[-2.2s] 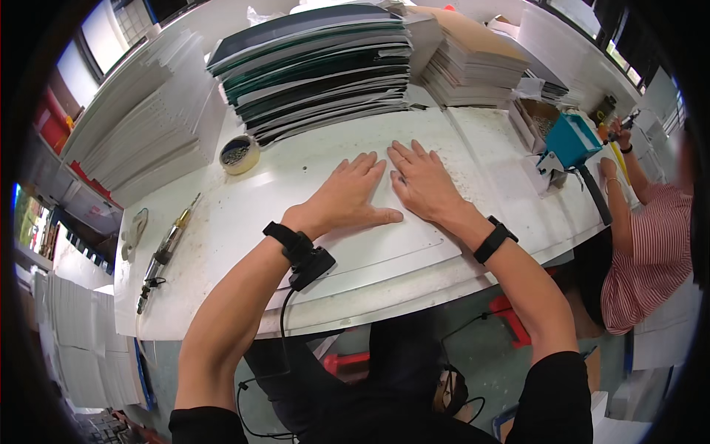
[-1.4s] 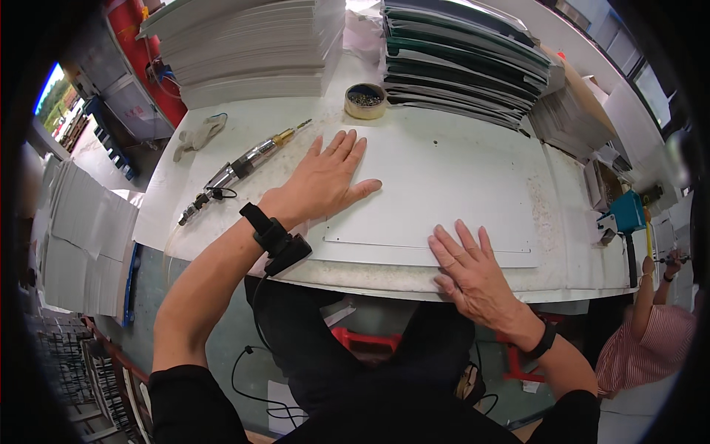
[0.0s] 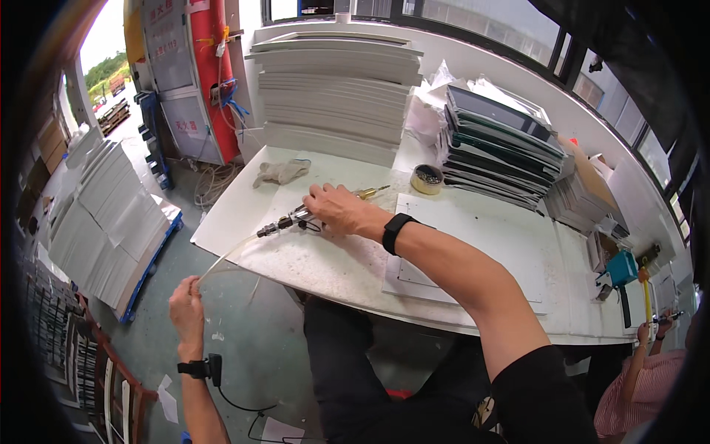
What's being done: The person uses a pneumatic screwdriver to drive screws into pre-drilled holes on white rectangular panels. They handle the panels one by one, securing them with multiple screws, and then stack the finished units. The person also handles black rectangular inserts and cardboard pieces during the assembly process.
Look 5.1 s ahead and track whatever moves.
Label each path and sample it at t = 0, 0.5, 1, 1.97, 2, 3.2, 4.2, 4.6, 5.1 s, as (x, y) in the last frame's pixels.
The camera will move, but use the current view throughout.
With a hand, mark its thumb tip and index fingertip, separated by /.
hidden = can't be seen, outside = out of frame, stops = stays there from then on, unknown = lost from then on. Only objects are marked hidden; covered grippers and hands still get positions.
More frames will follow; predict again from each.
silver pneumatic screwdriver: (327, 208) (319, 112) (603, 192) (591, 228) (591, 227) (605, 236) (611, 261) (610, 260) (610, 254)
translucent air hose: (211, 269) (98, 77) (480, 80) (511, 122) (510, 121) (518, 141) (553, 166) (551, 168) (568, 168)
handful of small screws: hidden hidden hidden (428, 175) (428, 175) (466, 241) stops
small metal screw: hidden hidden hidden hidden hidden (490, 288) (516, 304) (516, 303) (543, 294)
left hand: (194, 284)/(194, 279) (57, 160)/(61, 148) (425, 183)/(425, 178) (425, 175)/(425, 172) (428, 175)/(427, 172) (501, 285)/(501, 282) (528, 295)/(523, 290) (528, 296)/(523, 291) (528, 302)/(534, 293)
right hand: (326, 221)/(315, 205) (326, 130)/(340, 107) (593, 174)/(593, 176) (581, 215)/(581, 217) (581, 215)/(581, 217) (606, 218)/(601, 215) (618, 244)/(611, 240) (619, 245)/(611, 240) (605, 238)/(596, 228)

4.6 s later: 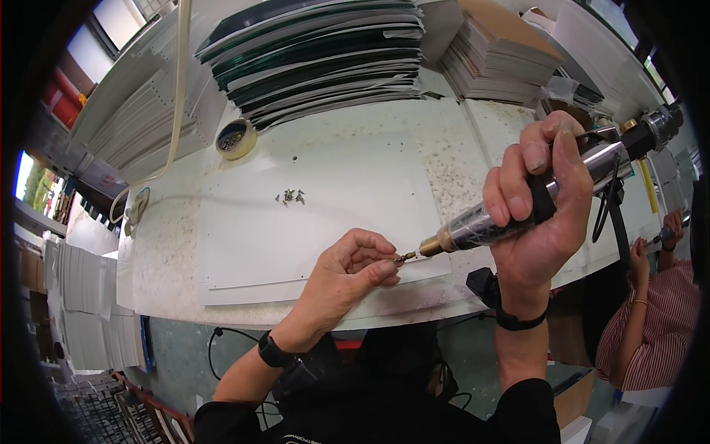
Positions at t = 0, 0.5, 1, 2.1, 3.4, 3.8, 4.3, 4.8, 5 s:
silver pneumatic screwdriver: (546, 191) (536, 176) (512, 179) (514, 165) (434, 140) (436, 138) (425, 39) (426, 48) (420, 48)
translucent air hose: (181, 83) (150, 79) (128, 133) (81, 135) (113, 113) (118, 109) (146, 85) (153, 77) (156, 76)
small metal screw: (398, 260) (417, 255) stops
small metal screw: hidden hidden hidden hidden (332, 220) (335, 218) (377, 133) (384, 133) (373, 124)
left hand: (390, 261)/(388, 249) (406, 264)/(412, 247) (401, 267)/(415, 248) (370, 276)/(381, 239) (321, 220)/(325, 211) (326, 218)/(329, 208) (377, 150)/(385, 136) (378, 149)/(387, 137) (374, 170)/(383, 146)
right hand: (574, 135)/(545, 124) (514, 127)/(483, 101) (450, 161)/(434, 146) (474, 138)/(445, 122) (474, 83)/(430, 66) (473, 81)/(434, 67) (381, 31)/(380, 39) (387, 40)/(385, 52) (381, 40)/(381, 52)

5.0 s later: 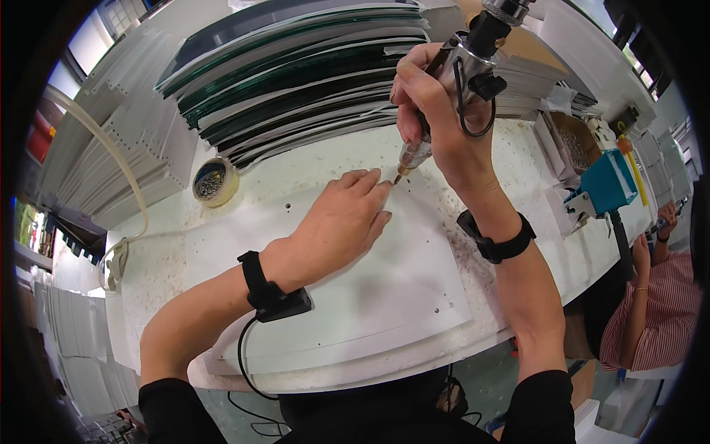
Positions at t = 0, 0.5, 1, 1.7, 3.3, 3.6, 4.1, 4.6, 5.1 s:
silver pneumatic screwdriver: (453, 84) (424, 84) (465, 81) (455, 255) (188, 391) (169, 401) (136, 368) (137, 362) (143, 379)
translucent air hose: (102, 139) (105, 151) (92, 156) (69, 238) (82, 314) (78, 331) (70, 364) (73, 362) (63, 335)
small metal screw: hidden hidden hidden (291, 244) (253, 358) (251, 354) (215, 361) (216, 362) (222, 358)
left hand: (381, 214)/(388, 184) (381, 224)/(385, 188) (345, 219)/(352, 190) (274, 256)/(267, 253) (232, 380)/(220, 364) (230, 373)/(217, 360) (220, 354)/(216, 346) (221, 365)/(212, 349) (203, 274)/(202, 251)
right hand: (403, 71)/(401, 85) (373, 82)/(383, 97) (416, 58)/(408, 63) (451, 200)/(411, 169) (151, 366)/(140, 352) (129, 376)/(119, 363) (115, 358)/(119, 335) (121, 356)/(130, 341) (132, 370)/(139, 348)

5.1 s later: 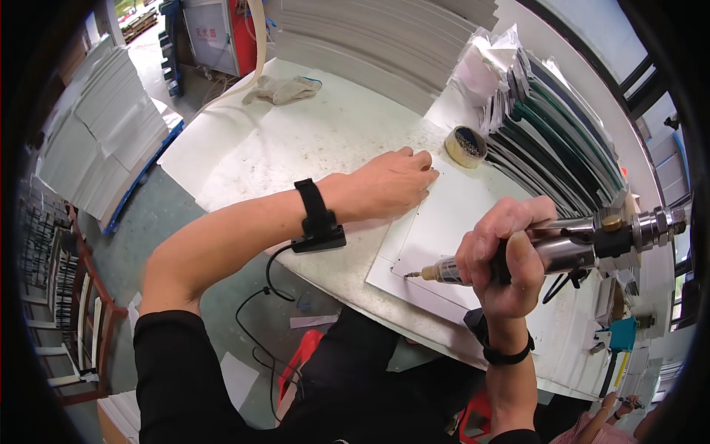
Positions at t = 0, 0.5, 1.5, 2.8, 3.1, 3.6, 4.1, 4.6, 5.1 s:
silver pneumatic screwdriver: (538, 255) (519, 247) (607, 249) (617, 227) (603, 203) (601, 198) (533, 109) (519, 115) (510, 112)
translucent air hose: (260, 44) (260, 69) (264, 37) (471, 47) (459, 45) (446, 47) (390, 1) (360, 3) (349, 7)
small metal screw: hidden hidden hidden (446, 227) (454, 233) (458, 230) (439, 170) (436, 176) (445, 174)
left hand: (421, 195)/(432, 179) (425, 192)/(432, 178) (434, 199)/(443, 183) (471, 220)/(467, 217) (469, 218)/(464, 214) (470, 217)/(467, 207) (437, 172)/(443, 164) (429, 178)/(439, 164) (422, 195)/(431, 171)
right hand: (517, 236)/(511, 223) (506, 230)/(503, 219) (618, 223)/(601, 189) (642, 206)/(631, 179) (630, 178)/(616, 154) (630, 171)/(614, 148) (520, 72)/(510, 75) (501, 89)/(494, 94) (485, 87)/(480, 96)

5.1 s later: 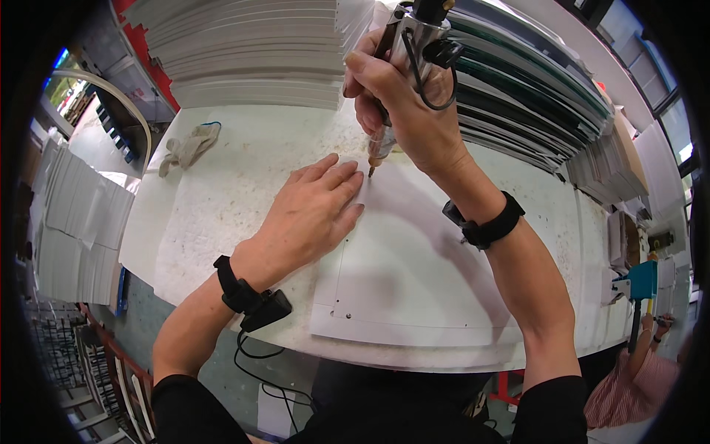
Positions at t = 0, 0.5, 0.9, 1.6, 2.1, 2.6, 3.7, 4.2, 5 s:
silver pneumatic screwdriver: (405, 75) (395, 77) (545, 92) (620, 271) (590, 308) (600, 319) (588, 315) (630, 301) (631, 278)
translucent air hose: (122, 98) (109, 113) (92, 138) (300, 45) (241, 125) (159, 170) (149, 230) (189, 77) (449, 13)
small metal screw: hidden hidden hidden (415, 262) (394, 291) (449, 316) (466, 329) stops
left hand: (353, 208)/(356, 175) (353, 213)/(355, 176) (399, 236)/(403, 205) (426, 280)/(422, 276) (394, 316)/(385, 304) (436, 326)/(444, 314) (439, 342)/(456, 323) (447, 289)/(451, 274) (447, 245)/(446, 240)
right hand: (350, 60)/(353, 73) (340, 73)/(354, 90) (519, 19)/(489, 22) (653, 243)/(642, 210) (636, 262)/(622, 233) (590, 302)/(575, 267) (536, 330)/(539, 311) (647, 278)/(626, 248) (648, 258)/(639, 228)

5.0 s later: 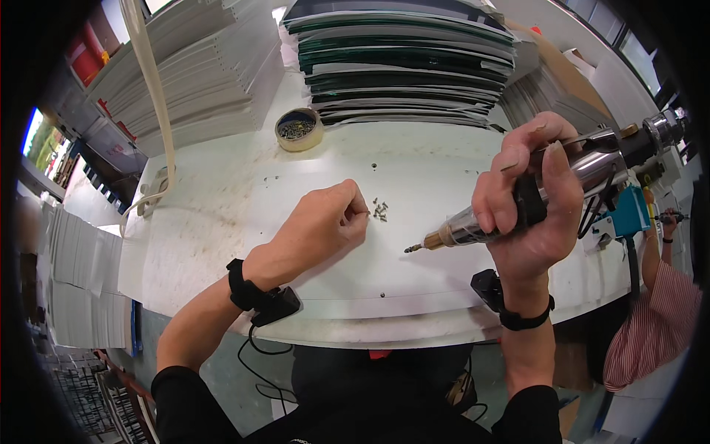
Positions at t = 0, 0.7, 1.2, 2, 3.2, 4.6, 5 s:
silver pneumatic screwdriver: (544, 191) (517, 188) (491, 141) (414, 73) (455, 77) (271, 258) (240, 260)
translucent air hose: (155, 89) (201, 98) (174, 98) (159, 89) (137, 106) (117, 193) (110, 206)
small metal screw: (367, 214) (375, 247) (368, 220) (375, 168) stops
left hand: (358, 221)/(354, 217) (364, 248)/(357, 235) (364, 221)/(358, 209) (360, 176)/(369, 164) (365, 210)/(380, 196) (265, 306)/(255, 293) (260, 303)/(255, 291)
right hand: (560, 154)/(528, 121) (555, 143)/(522, 119) (504, 87)/(466, 68) (372, 58)/(374, 65) (422, 49)/(410, 51) (270, 182)/(245, 188) (229, 183)/(205, 193)

